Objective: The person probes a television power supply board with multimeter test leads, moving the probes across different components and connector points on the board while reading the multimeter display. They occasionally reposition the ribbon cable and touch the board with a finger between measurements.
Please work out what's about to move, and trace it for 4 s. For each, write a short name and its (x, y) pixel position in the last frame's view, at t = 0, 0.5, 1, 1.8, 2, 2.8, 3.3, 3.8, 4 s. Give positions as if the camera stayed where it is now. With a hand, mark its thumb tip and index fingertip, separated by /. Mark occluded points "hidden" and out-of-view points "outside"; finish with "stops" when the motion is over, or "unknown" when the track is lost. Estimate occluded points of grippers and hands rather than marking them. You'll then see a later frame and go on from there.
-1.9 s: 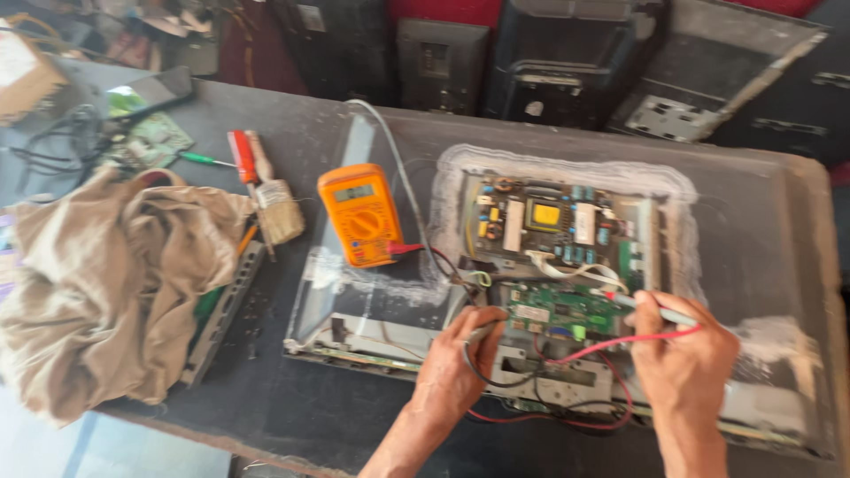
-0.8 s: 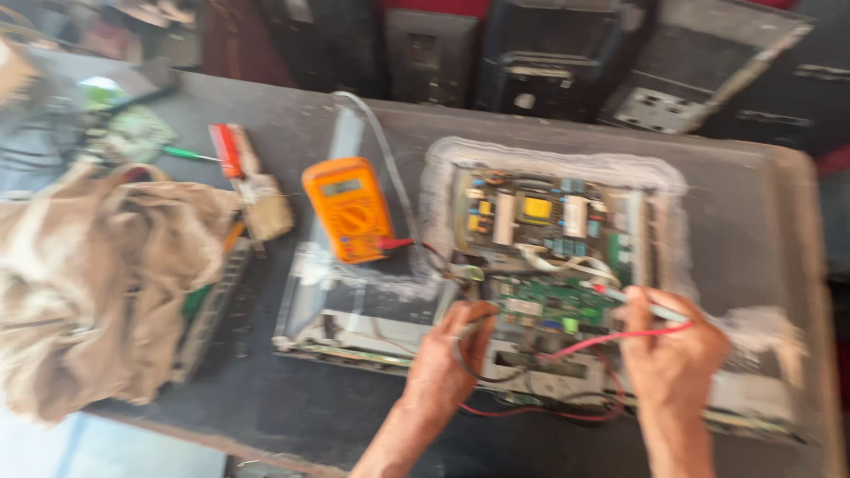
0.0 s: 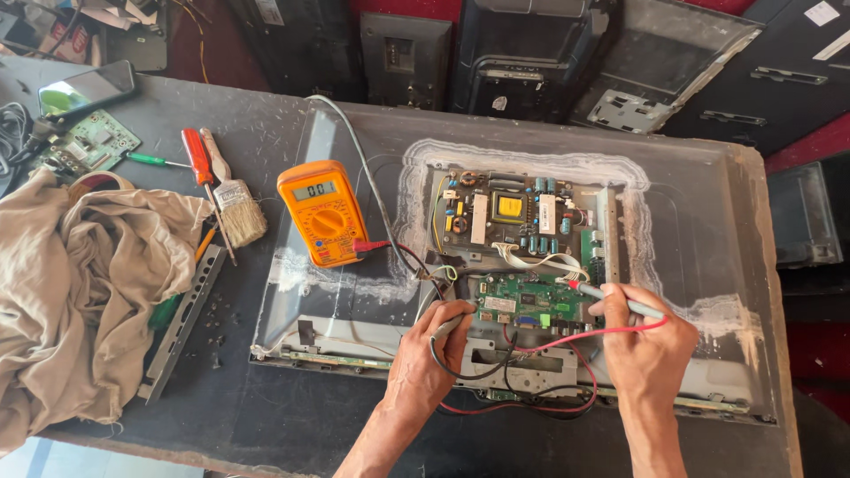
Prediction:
grey test probe with red lead: (616, 300) (615, 301) (609, 290) (613, 304) (614, 302) (607, 288) (608, 289) (605, 286) (612, 289)
right hand: (611, 287)/(606, 289) (609, 290)/(607, 288) (599, 280)/(602, 280) (608, 291)/(607, 289) (607, 289)/(605, 287) (598, 277)/(600, 277) (596, 277)/(599, 279) (597, 277)/(598, 279) (605, 277)/(603, 278)

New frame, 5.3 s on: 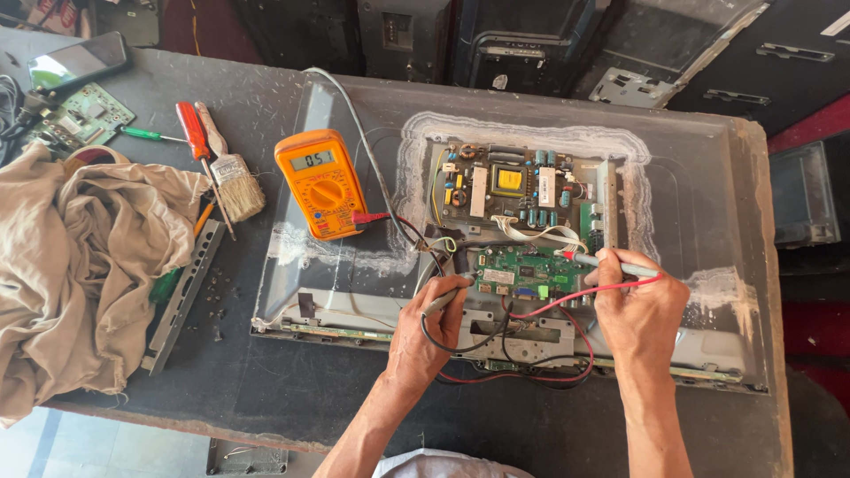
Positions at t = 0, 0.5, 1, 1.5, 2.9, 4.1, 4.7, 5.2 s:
grey test probe with black lead: (442, 300) (438, 310) (441, 309) (439, 312) (443, 308) (447, 279) stops

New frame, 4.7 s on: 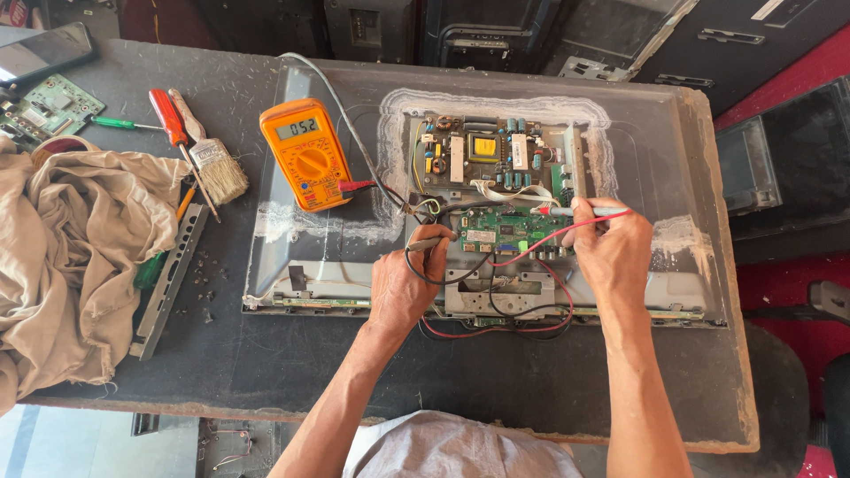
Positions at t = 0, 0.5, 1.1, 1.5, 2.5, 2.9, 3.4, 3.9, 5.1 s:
grey test probe with red lead: (584, 211) (584, 212) (582, 211) (581, 210) (586, 213) (584, 214) (581, 212) (572, 211) (555, 212)
grey test probe with black lead: (426, 243) (426, 246) (425, 247) (425, 246) (429, 246) (432, 247) (459, 253) (450, 246) (434, 277)
left hand: (445, 241)/(444, 233) (444, 244)/(443, 234) (444, 245)/(443, 234) (444, 245)/(443, 235) (448, 244)/(447, 237) (449, 244)/(447, 237) (471, 249)/(465, 241) (464, 243)/(457, 234) (456, 263)/(450, 252)
right hand: (575, 199)/(573, 209) (573, 200)/(571, 209) (572, 200)/(570, 211) (570, 199)/(570, 208) (575, 203)/(576, 211) (573, 204)/(574, 211) (569, 204)/(572, 209) (562, 203)/(564, 209) (542, 205)/(543, 191)

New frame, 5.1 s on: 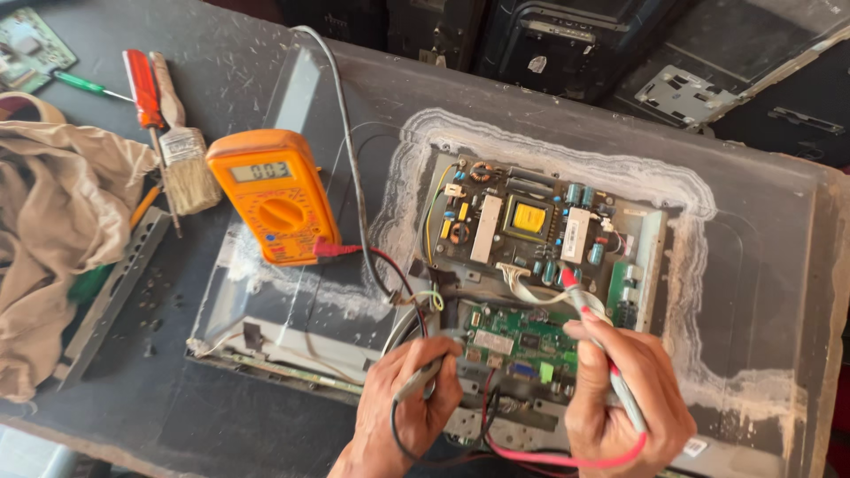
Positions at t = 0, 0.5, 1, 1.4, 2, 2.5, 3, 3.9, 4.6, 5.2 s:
grey test probe with red lead: (604, 352) (568, 318) (584, 280) (579, 283) (589, 254) (560, 261) (551, 258) (504, 342) (561, 383) (551, 349)
right hand: (587, 332)/(594, 315) (555, 318)/(554, 312) (567, 288)/(566, 280) (547, 292)/(565, 285) (546, 254)/(568, 263) (502, 288)/(541, 266) (510, 272)/(535, 265) (518, 347)/(506, 307) (518, 352)/(528, 290) (547, 343)/(563, 325)

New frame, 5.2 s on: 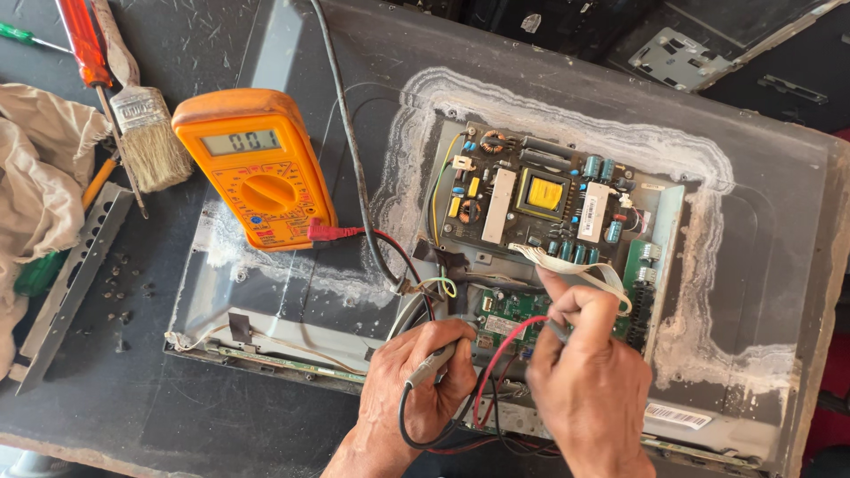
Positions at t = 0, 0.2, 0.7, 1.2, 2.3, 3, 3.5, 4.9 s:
grey test probe with red lead: (562, 332) (575, 328) (558, 268) (573, 234) (618, 304) (629, 312) (615, 279) (597, 234)
white ribbon cable: (578, 268) (576, 271) (544, 264) (545, 247) (566, 255) (572, 258) (573, 247) (584, 262)
right hand: (556, 325)/(576, 307) (549, 295)/(571, 291) (549, 267)/(561, 242) (557, 229)/(564, 222) (570, 297)/(531, 266) (585, 312)/(551, 270) (593, 270)/(586, 252) (577, 231)/(580, 218)

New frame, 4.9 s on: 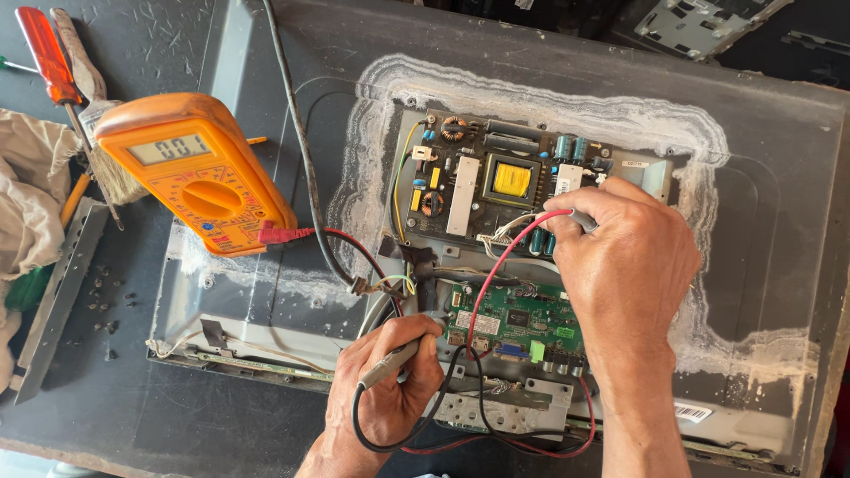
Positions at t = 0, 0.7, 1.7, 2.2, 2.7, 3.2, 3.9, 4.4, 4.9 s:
grey test probe with red lead: (574, 219) (574, 218) (576, 231) (689, 315) (688, 390) (645, 370) (599, 276) (595, 269) (580, 249)
grey test probe with black lead: (392, 361) (394, 362) (397, 366) (402, 362) (403, 356) (404, 353) stops
right hand: (553, 217)/(554, 204) (548, 218)/(555, 203) (558, 221)/(558, 205) (664, 240)/(656, 214) (724, 369)/(659, 343) (616, 345)/(631, 325) (569, 264)/(577, 251) (564, 255)/(571, 245) (554, 237)/(555, 231)

